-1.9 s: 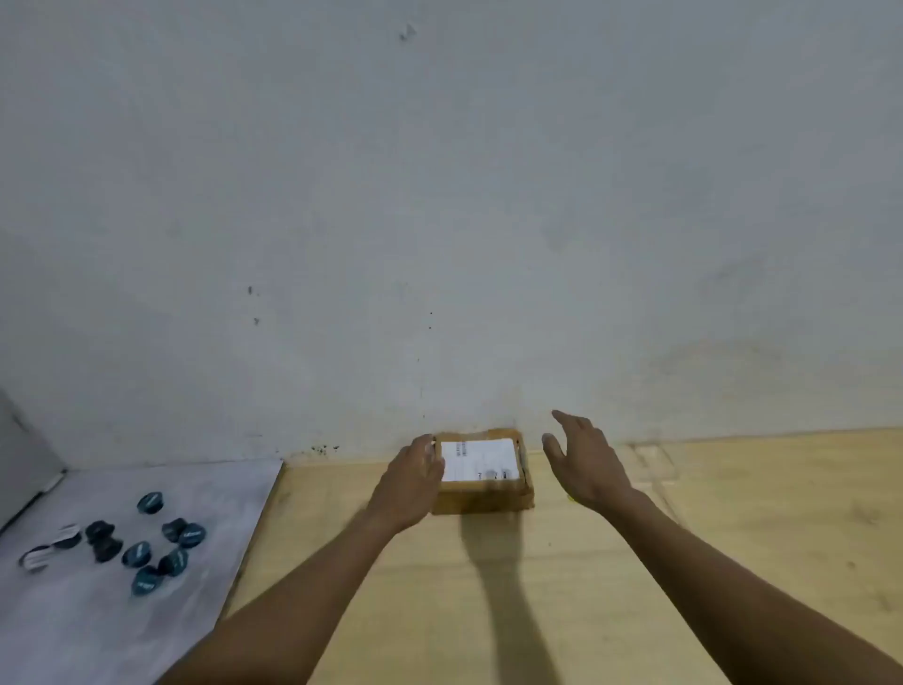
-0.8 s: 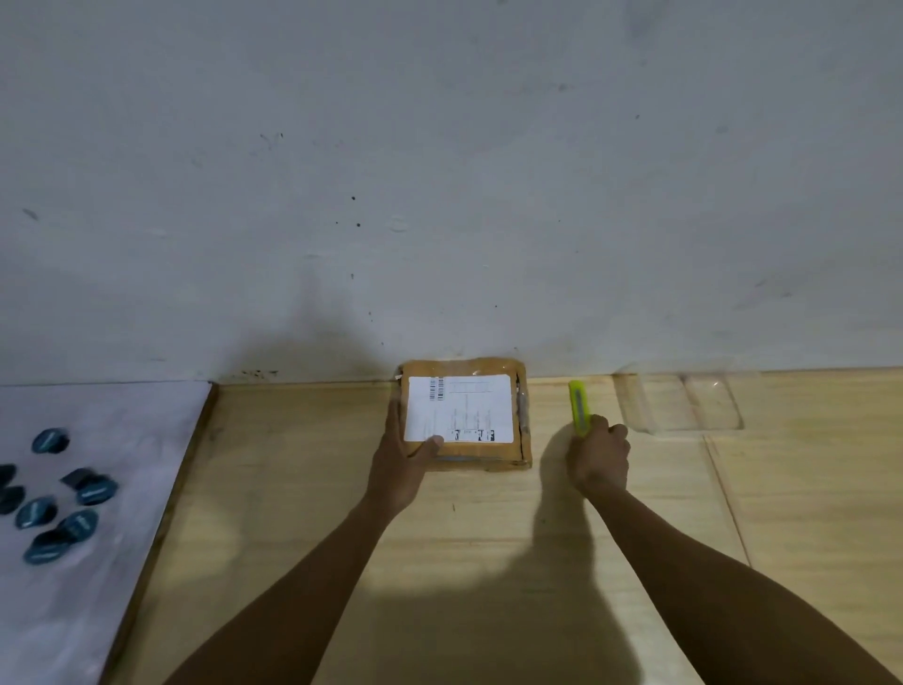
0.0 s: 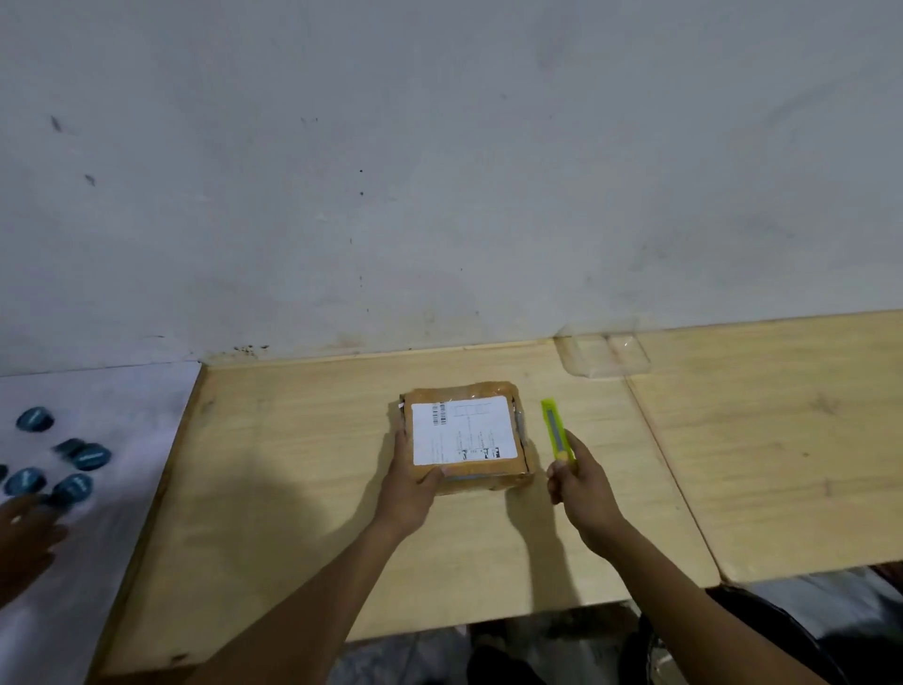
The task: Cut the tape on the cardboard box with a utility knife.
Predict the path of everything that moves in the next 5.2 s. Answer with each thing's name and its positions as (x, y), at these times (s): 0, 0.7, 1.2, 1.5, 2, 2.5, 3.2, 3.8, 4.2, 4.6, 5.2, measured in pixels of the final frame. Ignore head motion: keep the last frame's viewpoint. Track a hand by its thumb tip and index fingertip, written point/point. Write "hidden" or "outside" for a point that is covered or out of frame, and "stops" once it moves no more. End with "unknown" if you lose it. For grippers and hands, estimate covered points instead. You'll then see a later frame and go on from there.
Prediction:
cardboard box with white label: (464, 436) (475, 463) (475, 463) (475, 460) (474, 462) (476, 463) (478, 450) (475, 440) (463, 431) (445, 436) (439, 428)
yellow-green utility knife: (557, 435) (577, 474) (577, 462) (555, 466) (547, 463) (548, 502) (581, 463) (566, 437) (554, 437) (542, 441) (511, 409)
left hand: (443, 469)/(400, 417) (451, 492)/(406, 439) (451, 493)/(409, 441) (452, 492)/(408, 441) (452, 493)/(407, 438) (451, 489)/(408, 440) (464, 463)/(414, 422) (472, 465)/(421, 399) (507, 488)/(451, 432) (446, 498)/(421, 426) (460, 468)/(399, 406)
right hand: (561, 463)/(557, 430) (580, 491)/(580, 458) (581, 473)/(580, 442) (565, 476)/(562, 448) (561, 481)/(554, 451) (563, 518)/(550, 489) (583, 467)/(580, 441) (573, 448)/(565, 423) (559, 446)/(552, 422) (551, 452)/(542, 425) (524, 418)/(510, 401)

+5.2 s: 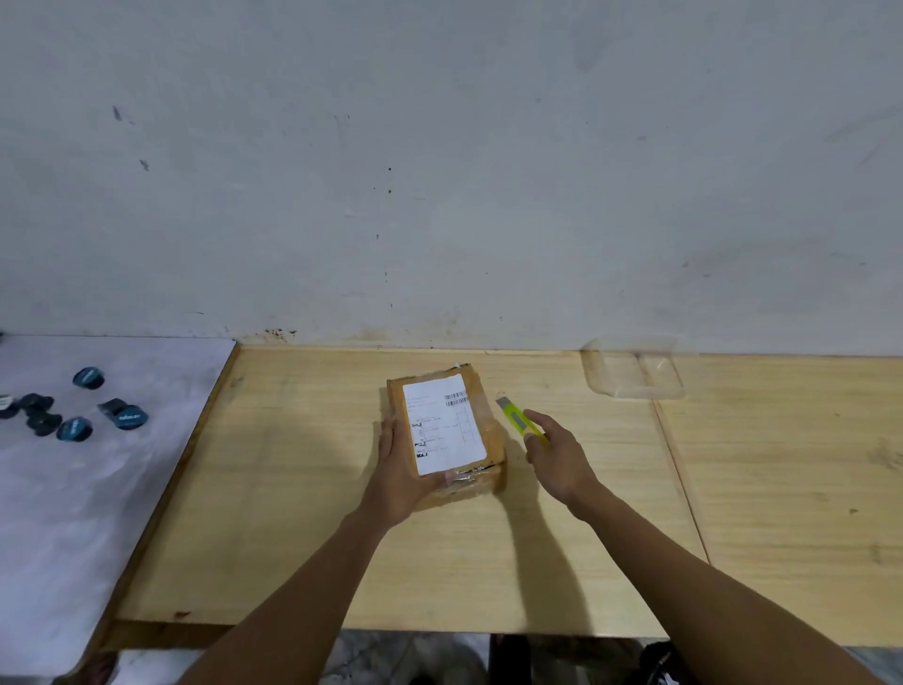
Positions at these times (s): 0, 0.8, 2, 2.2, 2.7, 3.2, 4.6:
cardboard box with white label: (446, 431) (462, 425) (484, 440) (492, 437) (460, 428) (450, 413) (458, 423)
yellow-green utility knife: (521, 421) (533, 420) (559, 439) (569, 433) (556, 437) (539, 418) (528, 436)
left hand: (461, 474)/(409, 404) (455, 474)/(440, 391) (447, 469)/(468, 395) (509, 472)/(453, 410) (453, 490)/(444, 417) (455, 451)/(418, 394) (457, 456)/(423, 398)
right hand: (533, 432)/(521, 412) (544, 433)/(533, 413) (574, 452)/(559, 430) (584, 450)/(572, 426) (568, 450)/(557, 426) (551, 426)/(541, 408) (543, 449)/(530, 424)

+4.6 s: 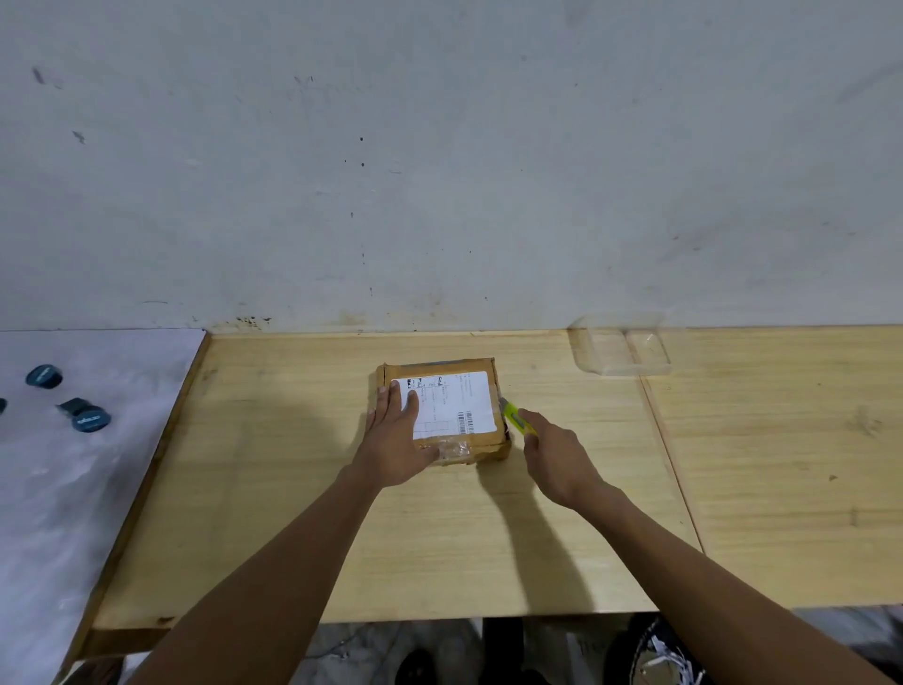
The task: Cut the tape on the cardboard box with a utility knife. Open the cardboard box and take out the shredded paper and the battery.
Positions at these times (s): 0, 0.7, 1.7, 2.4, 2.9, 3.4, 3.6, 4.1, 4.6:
yellow-green utility knife: (518, 421) (528, 458) (565, 431) (554, 443) (562, 380) (548, 348) (546, 346) (541, 353) (541, 353)
left hand: (445, 444)/(408, 385) (445, 449)/(413, 391) (450, 452)/(415, 397) (442, 460)/(405, 408) (448, 450)/(415, 396) (454, 440)/(421, 388) (453, 440)/(420, 387) (452, 441)/(420, 388) (432, 463)/(389, 390)
right hand: (533, 434)/(519, 409) (543, 459)/(531, 435) (567, 440)/(560, 420) (557, 464)/(554, 423) (558, 398)/(560, 398) (555, 362)/(558, 356) (552, 363)/(555, 357) (527, 382)/(530, 366) (499, 440)/(493, 426)

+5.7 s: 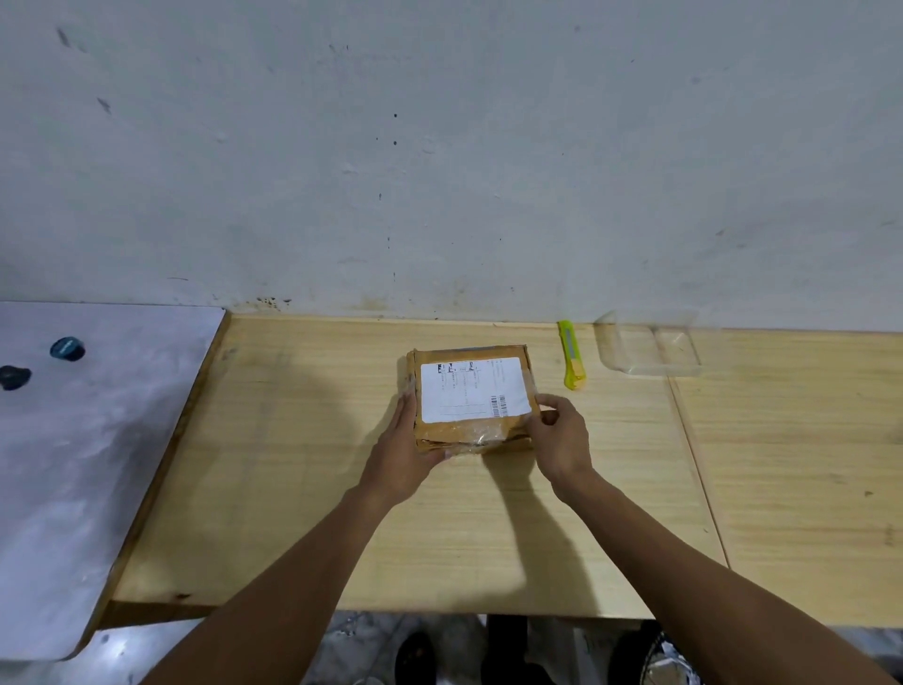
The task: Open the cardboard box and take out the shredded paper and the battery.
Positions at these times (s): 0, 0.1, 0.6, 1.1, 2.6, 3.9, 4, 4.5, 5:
cardboard box with white label: (474, 398) (474, 399) (476, 399) (486, 365) (495, 334) stops
bunch of white shredded paper: hidden (471, 414) (471, 414) (471, 414) (498, 354) (520, 349) (528, 349) (626, 401) (756, 468)
left hand: (452, 453)/(414, 382) (451, 454)/(422, 388) (454, 446)/(414, 381) (455, 428)/(425, 364) (480, 415)/(473, 348) (509, 394)/(494, 329) (513, 398)/(502, 321) (579, 417)/(587, 335) (695, 490)/(685, 434)
right hand: (527, 411)/(534, 399) (526, 402)/(533, 380) (528, 341)/(520, 329) (544, 287)/(538, 256) (498, 405)/(494, 355) (502, 383)/(506, 320) (510, 380)/(514, 308) (597, 407)/(610, 335) (712, 482)/(708, 435)

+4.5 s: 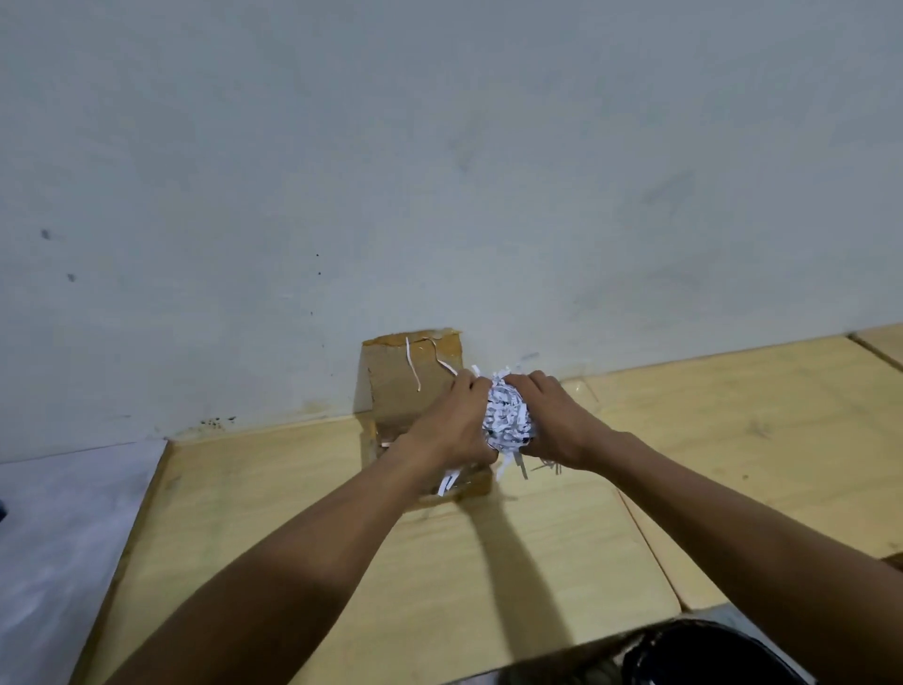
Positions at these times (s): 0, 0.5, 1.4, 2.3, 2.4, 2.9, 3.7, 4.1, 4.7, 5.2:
bunch of white shredded paper: (506, 418) (619, 472) (631, 456) (627, 462) stops
green battery on cardboard strip: hidden hidden hidden (599, 487) (599, 487) (599, 487) (588, 497) (593, 513) (592, 506) (617, 477)
left hand: (498, 454)/(490, 389) (610, 502)/(593, 458) (611, 483)/(600, 440) (582, 480)/(588, 466) (578, 481)/(587, 465) (573, 493)/(590, 479) (558, 527)/(534, 478) (559, 532)/(533, 476) (562, 539)/(528, 478) (547, 529)/(528, 483)
right hand: (507, 441)/(505, 384) (620, 491)/(609, 454) (639, 483)/(630, 433) (672, 525)/(650, 498) (668, 519)/(647, 491) (654, 519)/(634, 503) (606, 511)/(586, 486) (618, 517)/(597, 499) (589, 515)/(579, 481) (616, 479)/(612, 476)

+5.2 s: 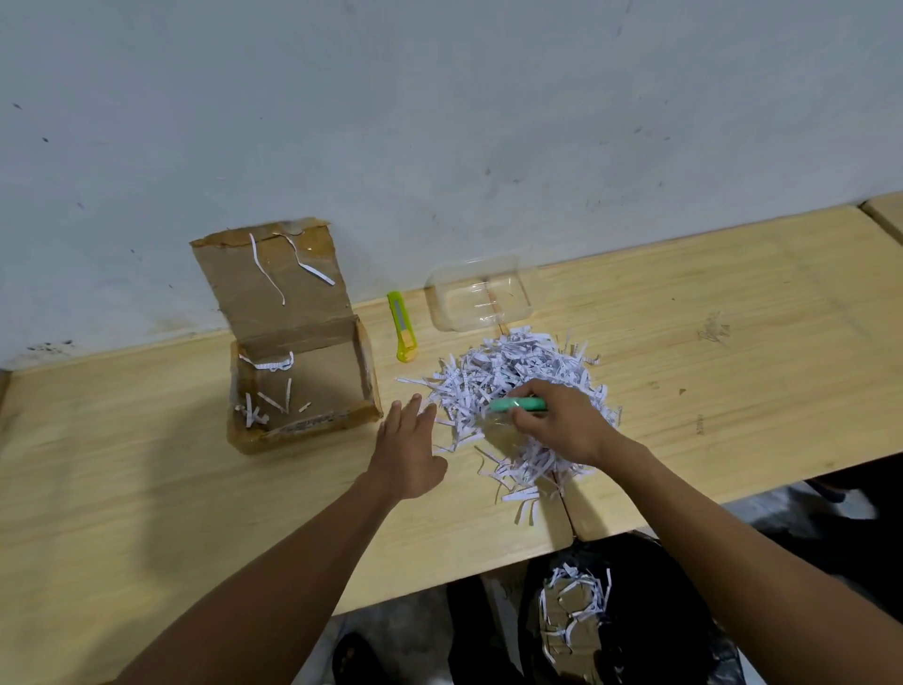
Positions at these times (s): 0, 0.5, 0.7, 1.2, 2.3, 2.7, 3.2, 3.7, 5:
green battery on cardboard strip: (516, 407) (553, 364) (592, 340) (618, 340) (629, 342) stops
green battery on cardboard strip: hidden hidden hidden hidden (522, 380) (522, 380) (522, 380) (506, 387) (559, 344)
left hand: (441, 457)/(428, 404) (443, 435)/(432, 405) (451, 430)/(430, 397) (477, 440)/(430, 401) (469, 401)/(474, 376) (494, 397)/(504, 362) (474, 410)/(479, 377) (466, 429)/(468, 393) (469, 425)/(453, 378)
right hand: (512, 410)/(511, 404) (556, 379)/(553, 349) (597, 322)/(580, 326) (612, 348)/(622, 331) (558, 376)/(549, 357) (551, 394)/(549, 372) (523, 432)/(524, 435) (513, 401)/(519, 377) (557, 331)/(554, 329)

